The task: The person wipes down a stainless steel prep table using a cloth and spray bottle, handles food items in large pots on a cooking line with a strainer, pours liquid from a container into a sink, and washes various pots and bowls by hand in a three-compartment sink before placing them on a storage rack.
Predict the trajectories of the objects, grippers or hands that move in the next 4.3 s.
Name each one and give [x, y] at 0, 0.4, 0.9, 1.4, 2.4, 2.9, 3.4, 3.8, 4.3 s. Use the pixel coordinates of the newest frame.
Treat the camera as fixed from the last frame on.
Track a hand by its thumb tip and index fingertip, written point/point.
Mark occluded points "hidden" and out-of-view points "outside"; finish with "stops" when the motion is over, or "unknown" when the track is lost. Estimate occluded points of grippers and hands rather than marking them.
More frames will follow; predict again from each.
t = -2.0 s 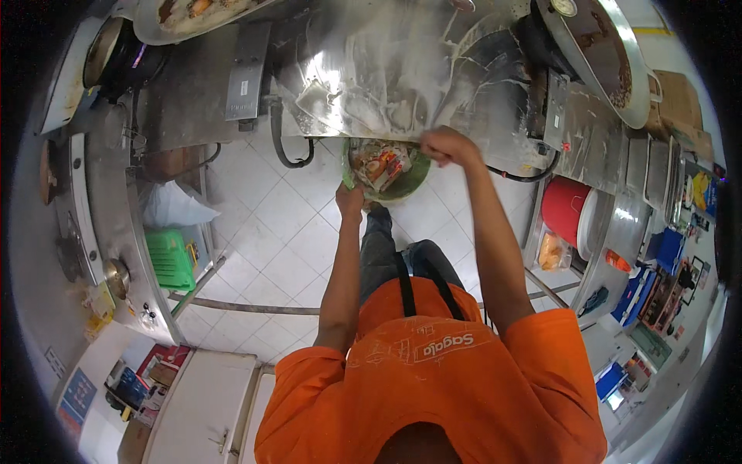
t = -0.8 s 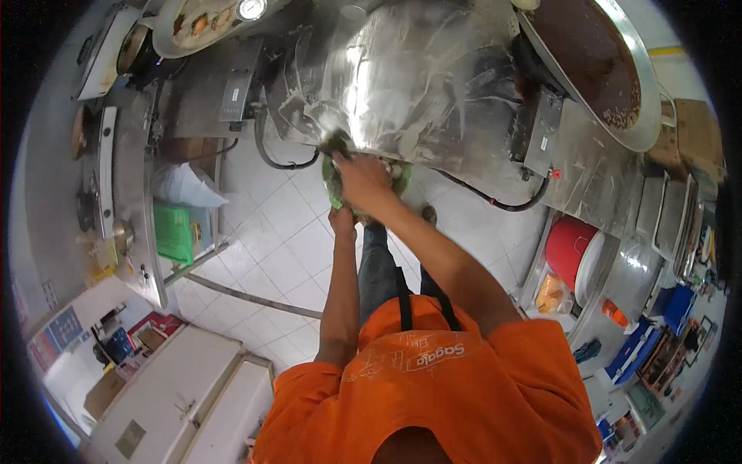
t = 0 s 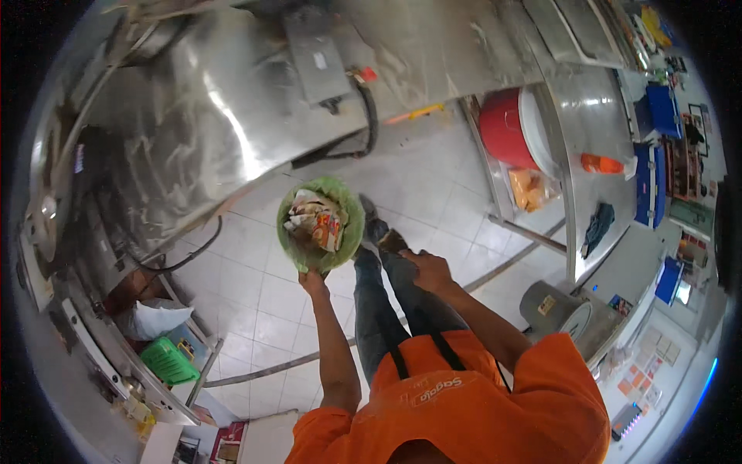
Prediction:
green lined waste bin: [320, 223] [341, 182] [331, 82] [404, 207] stops
metal scraper with dark handle: [397, 246] [373, 226] [425, 190] [398, 128] hidden hidden hidden hidden hidden
dark teal cloth: [598, 229] [598, 229] [598, 229] [598, 229] [598, 229] [502, 300] [477, 156] [343, 113] [511, 147]
left hand: [315, 262]/[307, 254] [331, 220]/[324, 213] [308, 135]/[303, 128] [347, 248]/[343, 236] [342, 369]/[337, 362] [323, 314]/[324, 308] [304, 328]/[306, 321] [316, 342]/[315, 335] [336, 347]/[337, 342]
right hand: [417, 274]/[398, 253] [397, 262]/[392, 229] [432, 229]/[437, 195] [401, 159]/[405, 130] [468, 278]/[475, 264] [508, 303]/[511, 293] [486, 172]/[496, 158] [353, 145]/[353, 125] [502, 137]/[513, 120]

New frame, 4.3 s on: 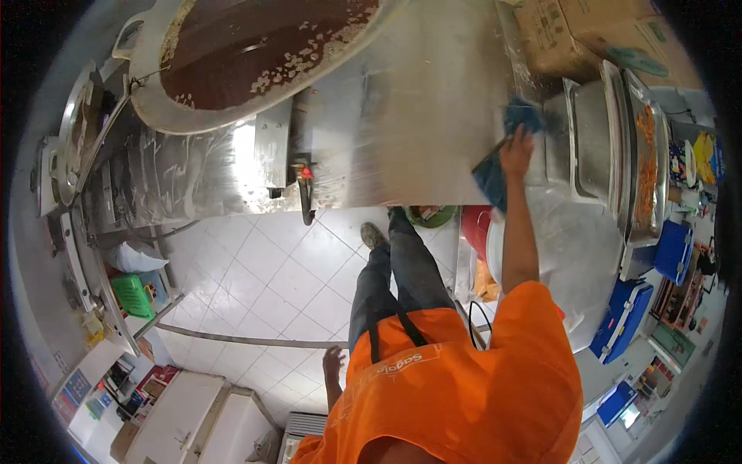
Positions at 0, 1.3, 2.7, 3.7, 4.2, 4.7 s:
dark teal cloth: [508, 148] [450, 175] [461, 129] [384, 172] [556, 288] [579, 336]
left hand: [334, 348]/[335, 343] [332, 363]/[339, 359] [342, 364]/[345, 358] [326, 342]/[325, 336] [313, 347]/[315, 340] [322, 347]/[321, 342]
right hand: [499, 138]/[511, 122] [451, 168]/[459, 148] [453, 128]/[456, 108] [412, 187]/[397, 171] [561, 284]/[568, 272] [481, 129]/[482, 131]

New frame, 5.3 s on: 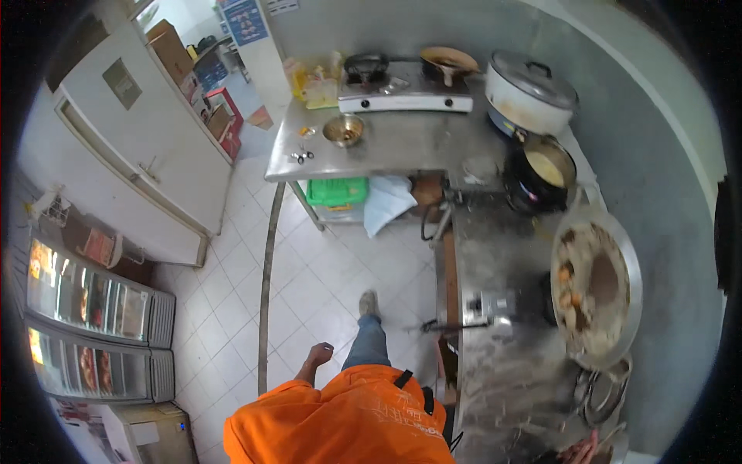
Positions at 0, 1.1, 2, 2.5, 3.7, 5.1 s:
small mesh strainer: [478, 172] [483, 146] [434, 104] [431, 122] [443, 116] [457, 143]
left hand: [331, 350]/[332, 349] [331, 336]/[338, 335] [345, 309]/[345, 307] [356, 294]/[357, 288] [307, 334]/[313, 332] [329, 382]/[331, 378]
right hand: [594, 435]/[598, 422] [477, 179]/[485, 168] [473, 122]/[472, 120] [470, 156]/[460, 150] [477, 168]/[467, 154] [474, 159]/[472, 160]

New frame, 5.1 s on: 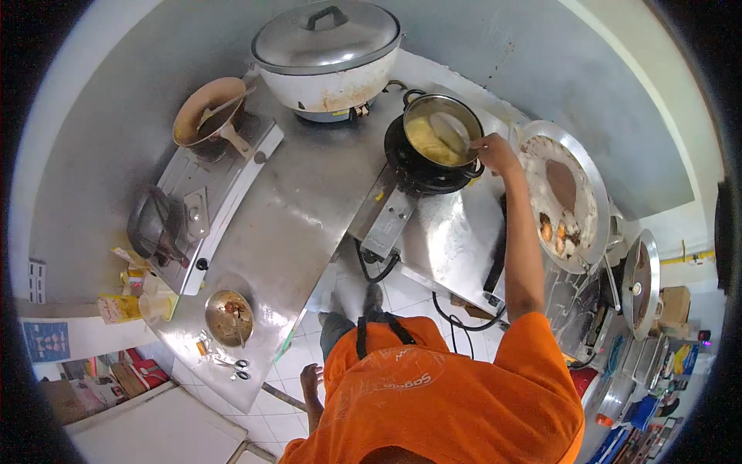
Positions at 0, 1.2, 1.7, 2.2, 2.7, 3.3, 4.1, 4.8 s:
small mesh strainer: [450, 132] [360, 183] stops
wire-handled mesh skimmer: hidden hidden [585, 210] [585, 210] [605, 245] [549, 206] [546, 166] [558, 197]
left hand: [315, 367]/[317, 363] [275, 350]/[278, 347] [329, 354]/[329, 352] [372, 368]/[372, 365] [375, 365]/[374, 360] [371, 368]/[371, 365] [360, 380]/[360, 377] [374, 388]/[374, 385]
right hand: [466, 149]/[464, 150] [384, 245]/[394, 227] [581, 266]/[576, 259] [577, 224]/[574, 221] [571, 289]/[571, 283] [586, 282]/[580, 280] [571, 255]/[570, 254] [591, 243]/[589, 244]

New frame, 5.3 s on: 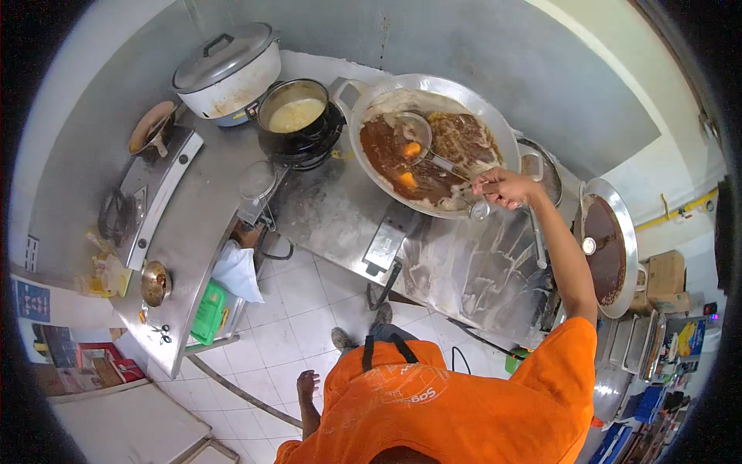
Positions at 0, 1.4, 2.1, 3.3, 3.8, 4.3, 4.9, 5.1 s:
dark teal cloth: [593, 346] [593, 346] [593, 346] [593, 346] [593, 346] [594, 331] [573, 328] [577, 334]
wire-handled mesh skimmer: [410, 136] [457, 134] [469, 124] [555, 183] [552, 195] stops
left hand: [310, 373]/[313, 370] [296, 362]/[298, 360] [329, 355]/[329, 352] [330, 359]/[330, 357] [348, 363]/[349, 360] [398, 397]/[396, 395] [458, 405]/[453, 402] [514, 370]/[510, 363]
right hand: [479, 191]/[481, 195] [459, 222]/[458, 216] [473, 205]/[473, 208] [537, 229]/[536, 233] [536, 346]/[535, 341] [587, 346]/[593, 339] [556, 324]/[555, 315] [565, 334]/[566, 324]

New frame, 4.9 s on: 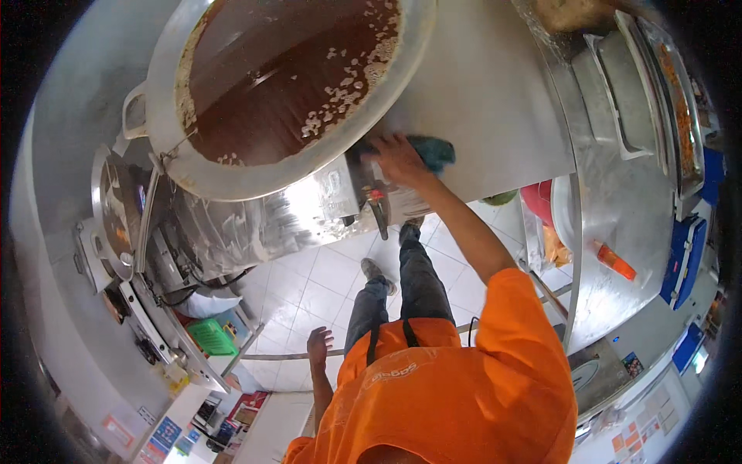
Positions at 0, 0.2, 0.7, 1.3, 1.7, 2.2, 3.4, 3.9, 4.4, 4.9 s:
dark teal cloth: [417, 152] [425, 162] [506, 163] [432, 177] [366, 282] [248, 261] [281, 177] [252, 202] [213, 171] [193, 188]
left hand: [324, 331]/[326, 325] [334, 281]/[327, 273] [327, 228]/[306, 215] [318, 330]/[314, 324] [306, 329]/[306, 324] [296, 352]/[298, 348] [287, 337]/[292, 333] [289, 338]/[292, 334] [302, 339]/[305, 335] [304, 351]/[306, 346]
right hand: [386, 161]/[372, 151] [419, 164]/[404, 151] [512, 172]/[513, 153] [445, 206]/[443, 183] [375, 264]/[379, 248] [249, 251]/[245, 242] [282, 155]/[289, 138] [267, 196]/[261, 179] [220, 155]/[212, 139] [186, 186]/[179, 181]

